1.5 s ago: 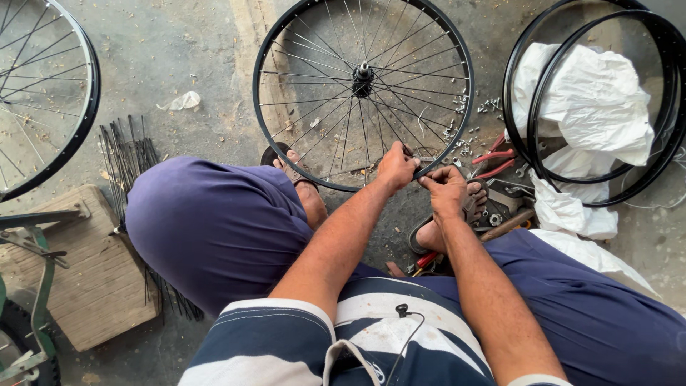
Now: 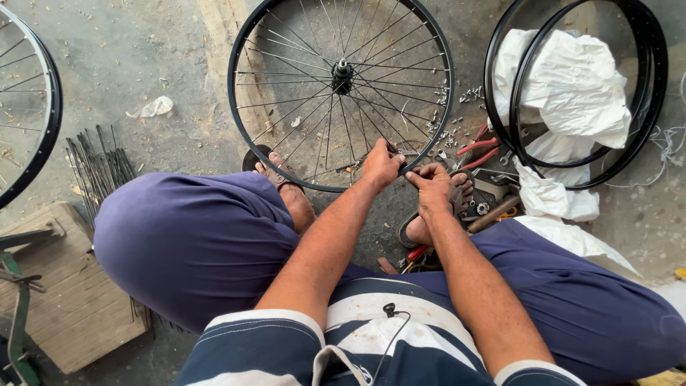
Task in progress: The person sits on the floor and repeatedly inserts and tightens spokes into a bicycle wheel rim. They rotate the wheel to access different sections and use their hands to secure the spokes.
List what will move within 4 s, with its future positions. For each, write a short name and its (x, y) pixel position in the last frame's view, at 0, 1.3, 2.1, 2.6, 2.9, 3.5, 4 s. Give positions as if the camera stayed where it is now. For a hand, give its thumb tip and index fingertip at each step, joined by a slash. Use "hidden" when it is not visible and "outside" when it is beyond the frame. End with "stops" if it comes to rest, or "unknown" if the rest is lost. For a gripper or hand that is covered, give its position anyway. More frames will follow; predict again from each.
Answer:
left hand: (403, 157)/(392, 151) (410, 153)/(398, 146) (407, 143)/(392, 127) (408, 145)/(393, 125) (403, 147)/(386, 128) (395, 159)/(396, 153) (395, 159)/(395, 154)
right hand: (407, 169)/(421, 167) (410, 164)/(421, 157) (400, 157)/(404, 146) (399, 157)/(402, 147) (397, 158)/(400, 148) (392, 160)/(397, 152) (396, 165)/(400, 155)

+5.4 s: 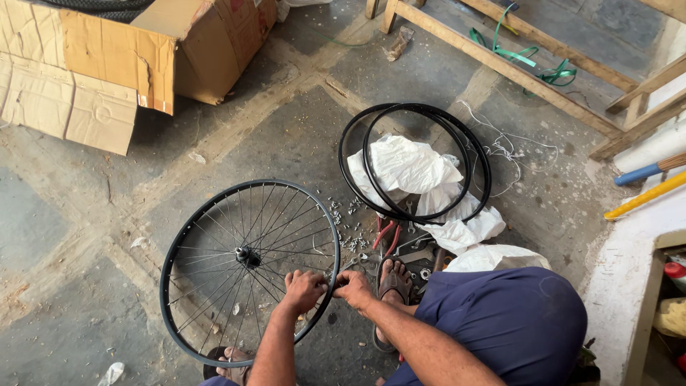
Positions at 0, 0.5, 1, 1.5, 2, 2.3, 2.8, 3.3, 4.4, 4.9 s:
black spoked bicycle wheel: (250, 267) (250, 267) (251, 265) (255, 259) (252, 258) (258, 245) (251, 247) (256, 261) (268, 252) (267, 254)
small dark spoke nipple driver: (341, 282) (341, 282) (341, 284) (341, 286) (341, 265) (353, 267) (342, 274) (349, 274) (373, 276) (369, 277)
left hand: (326, 288)/(324, 285) (326, 285)/(324, 285) (320, 284)/(311, 272) (294, 298)/(288, 298) (318, 293)/(307, 292) (325, 278)/(312, 274) (312, 281)/(303, 279) (326, 287)/(317, 289) (351, 271)/(339, 270) (350, 272)/(339, 271)
right hand: (331, 293)/(330, 284) (329, 292)/(328, 284) (331, 275)/(332, 280) (327, 276)/(332, 272) (326, 256)/(329, 255) (345, 261)/(342, 253) (331, 265)/(327, 258) (338, 270)/(337, 268) (362, 280)/(362, 272) (357, 283)/(357, 276)

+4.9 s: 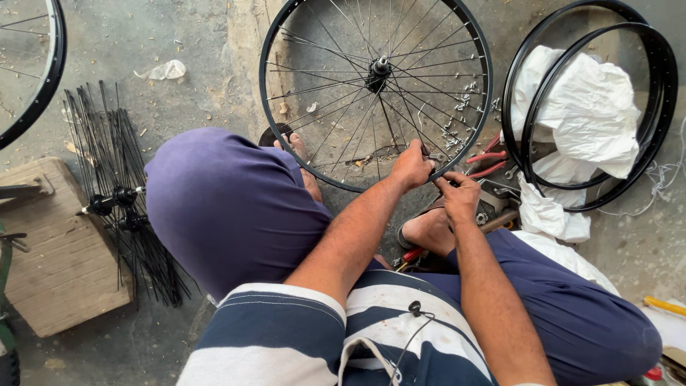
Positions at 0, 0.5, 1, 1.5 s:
small dark spoke nipple driver: (449, 183) (443, 180) (441, 173) (436, 169)
left hand: (433, 163)/(423, 153) (434, 163)/(418, 148) (435, 155)/(419, 138) (433, 151)/(417, 135)
right hand: (434, 178)/(438, 173) (429, 172)/(436, 165) (450, 153)/(443, 154) (443, 143)/(436, 150)

